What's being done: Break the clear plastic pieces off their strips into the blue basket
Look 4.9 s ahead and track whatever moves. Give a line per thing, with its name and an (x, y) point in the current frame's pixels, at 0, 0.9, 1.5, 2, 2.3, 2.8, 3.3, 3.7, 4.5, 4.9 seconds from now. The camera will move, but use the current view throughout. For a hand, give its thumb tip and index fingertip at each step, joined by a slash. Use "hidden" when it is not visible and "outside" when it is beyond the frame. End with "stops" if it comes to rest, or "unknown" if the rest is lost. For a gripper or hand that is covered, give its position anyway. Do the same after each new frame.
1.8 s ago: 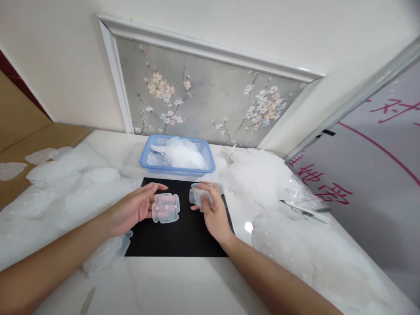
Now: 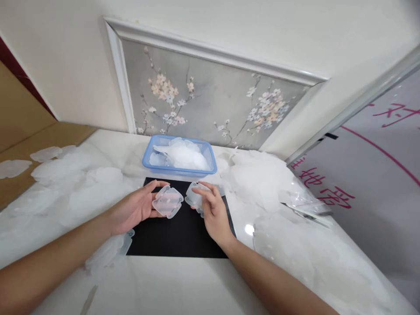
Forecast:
clear plastic piece: (167, 202) (164, 204) (189, 201) hidden hidden hidden hidden hidden hidden hidden
clear plastic piece: hidden hidden hidden hidden hidden (166, 202) (165, 193) (164, 200) (153, 207) (142, 199)
left hand: (159, 180)/(170, 185) (157, 180)/(168, 186) (169, 194)/(173, 192) (129, 206)/(138, 189) (136, 199)/(141, 193) (157, 206)/(170, 201) (164, 200)/(162, 205) (166, 187)/(157, 194) (172, 193)/(173, 193) (149, 172)/(164, 181)
right hand: (204, 197)/(192, 190) (181, 151)/(184, 136) (201, 189)/(194, 187) (153, 214)/(150, 204) (139, 213)/(137, 209) (195, 196)/(200, 200) (209, 182)/(198, 192) (209, 184)/(200, 191) (181, 219)/(178, 195) (202, 191)/(194, 198)

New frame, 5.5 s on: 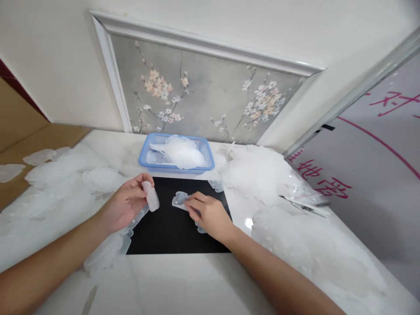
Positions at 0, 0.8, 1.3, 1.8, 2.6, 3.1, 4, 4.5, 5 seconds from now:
stack of clear plastic pieces: (199, 222) (210, 220) (198, 213) (201, 228) (202, 222) (203, 227) (209, 220) (197, 236) (213, 227)
clear plastic piece: (151, 196) (162, 192) (168, 199) (173, 206) hidden hidden hidden hidden hidden
clear plastic piece: hidden hidden hidden (138, 212) (167, 195) (178, 198) (193, 207) hidden hidden
clear plastic piece: hidden hidden hidden hidden (138, 224) (138, 220) (154, 202) (167, 211) (180, 202)
left hand: (151, 195)/(151, 186) (159, 185)/(157, 182) (161, 184)/(166, 186) (138, 216)/(147, 206) (166, 191)/(165, 189) (143, 219)/(161, 212) (160, 184)/(148, 191) (163, 190)/(170, 189) (134, 214)/(138, 215)
right hand: (185, 210)/(182, 210) (195, 192)/(193, 195) (187, 211)/(186, 204) (186, 199)/(184, 198) (190, 201)/(206, 206) (189, 195)/(186, 198) (200, 186)/(204, 201) (180, 211)/(176, 212) (191, 194)/(200, 209)

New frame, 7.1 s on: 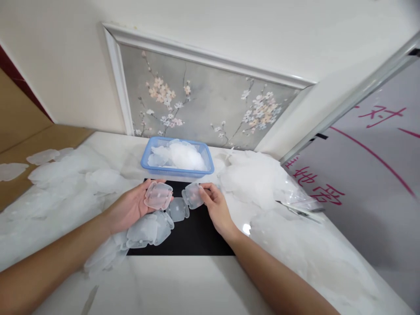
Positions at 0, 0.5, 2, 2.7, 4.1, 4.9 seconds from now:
stack of clear plastic pieces: (193, 195) (187, 193) (187, 200) (178, 204) hidden (206, 221)
clear plastic piece: (159, 195) (159, 192) (167, 195) hidden hidden hidden
left hand: (154, 179)/(165, 180) (151, 204)/(162, 171) (166, 204)/(173, 186) (161, 212)/(157, 213) (160, 187)/(155, 186) (159, 190)/(160, 181)
right hand: (198, 188)/(197, 190) (196, 199)/(197, 181) (191, 193)/(198, 200) (187, 205)/(177, 205) (181, 217)/(178, 211) (190, 195)/(193, 194)

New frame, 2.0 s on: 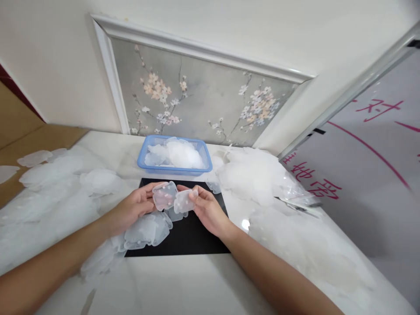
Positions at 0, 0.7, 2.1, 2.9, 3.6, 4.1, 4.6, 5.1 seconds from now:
stack of clear plastic pieces: (184, 200) (176, 204) hidden (204, 220) (206, 220) (202, 221) (198, 223) (194, 223)
clear plastic piece: hidden hidden (156, 195) (157, 190) (157, 188) (184, 204) hidden hidden
clear plastic piece: hidden hidden hidden hidden hidden (155, 204) (162, 203) (169, 206)
left hand: (163, 205)/(170, 186) (159, 213)/(155, 214) (157, 187)/(152, 187) (155, 191)/(157, 181) (152, 195)/(158, 179) (158, 201)/(163, 191) (161, 199)/(160, 195) (166, 202)/(170, 195)
right hand: (189, 193)/(196, 200) (185, 204)/(175, 205) (179, 216)/(176, 211) (188, 195)/(191, 193) (189, 196)/(188, 194) (183, 201)/(185, 198) (180, 208)/(183, 199) (182, 207)/(173, 206)

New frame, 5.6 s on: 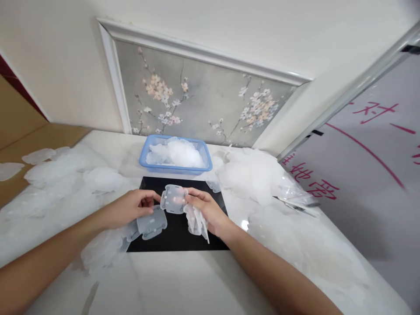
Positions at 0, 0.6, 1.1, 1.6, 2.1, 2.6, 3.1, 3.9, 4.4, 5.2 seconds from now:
bunch of clear plastic pieces: (152, 222) (158, 201) (176, 198) hidden hidden hidden hidden hidden hidden hidden
stack of clear plastic pieces: (196, 221) (195, 221) (196, 222) (195, 213) (191, 226) (202, 225) (203, 211) (166, 153) hidden hidden
clear plastic piece: hidden (137, 224) (137, 223) (155, 197) (172, 202) (176, 201) (178, 195) hidden hidden hidden
bunch of clear plastic pieces: hidden hidden hidden (107, 245) (107, 245) hidden hidden (150, 216) (152, 217) (146, 232)
left hand: (157, 212)/(163, 207) (162, 190)/(160, 186) (134, 222)/(148, 210) (157, 188)/(151, 191) (142, 219)/(157, 192) unknown
right hand: (184, 195)/(180, 194) (180, 207)/(181, 195) (183, 193)/(185, 197) (186, 191)/(197, 203) (178, 200)/(173, 205) (186, 192)/(182, 205) (188, 179)/(189, 192) (166, 182)/(168, 179) (193, 193)/(195, 194) (192, 193)/(194, 197)

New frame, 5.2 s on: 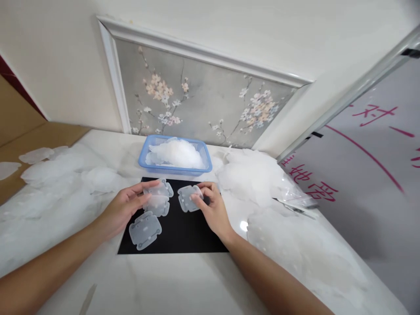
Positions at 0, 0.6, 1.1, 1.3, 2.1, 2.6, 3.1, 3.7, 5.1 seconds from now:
bunch of clear plastic pieces: (145, 230) (145, 230) (145, 230) (145, 230) (145, 230) (145, 230) (145, 230) (145, 236) (156, 213)
stack of clear plastic pieces: (190, 198) (188, 197) (178, 202) (182, 200) (190, 203) (188, 200) (203, 212) (199, 213) (204, 210)
clear plastic piece: (156, 204) (157, 208) (160, 213) (164, 209) (162, 199) (163, 199) (164, 200) (179, 193) hidden
left hand: (154, 193)/(159, 184) (160, 204)/(164, 185) (163, 214)/(169, 192) (163, 209)/(164, 202) (157, 192)/(160, 189) (152, 186)/(160, 189) (152, 186)/(162, 188) (141, 237)/(158, 220) (154, 191)/(162, 198)
right hand: (192, 195)/(194, 198) (198, 187)/(193, 183) (186, 194)/(185, 198) (188, 195)/(190, 195) (190, 195)/(195, 185) (196, 188)/(196, 183) (188, 199)/(186, 197) (187, 195)/(184, 192) (197, 192)/(200, 191)

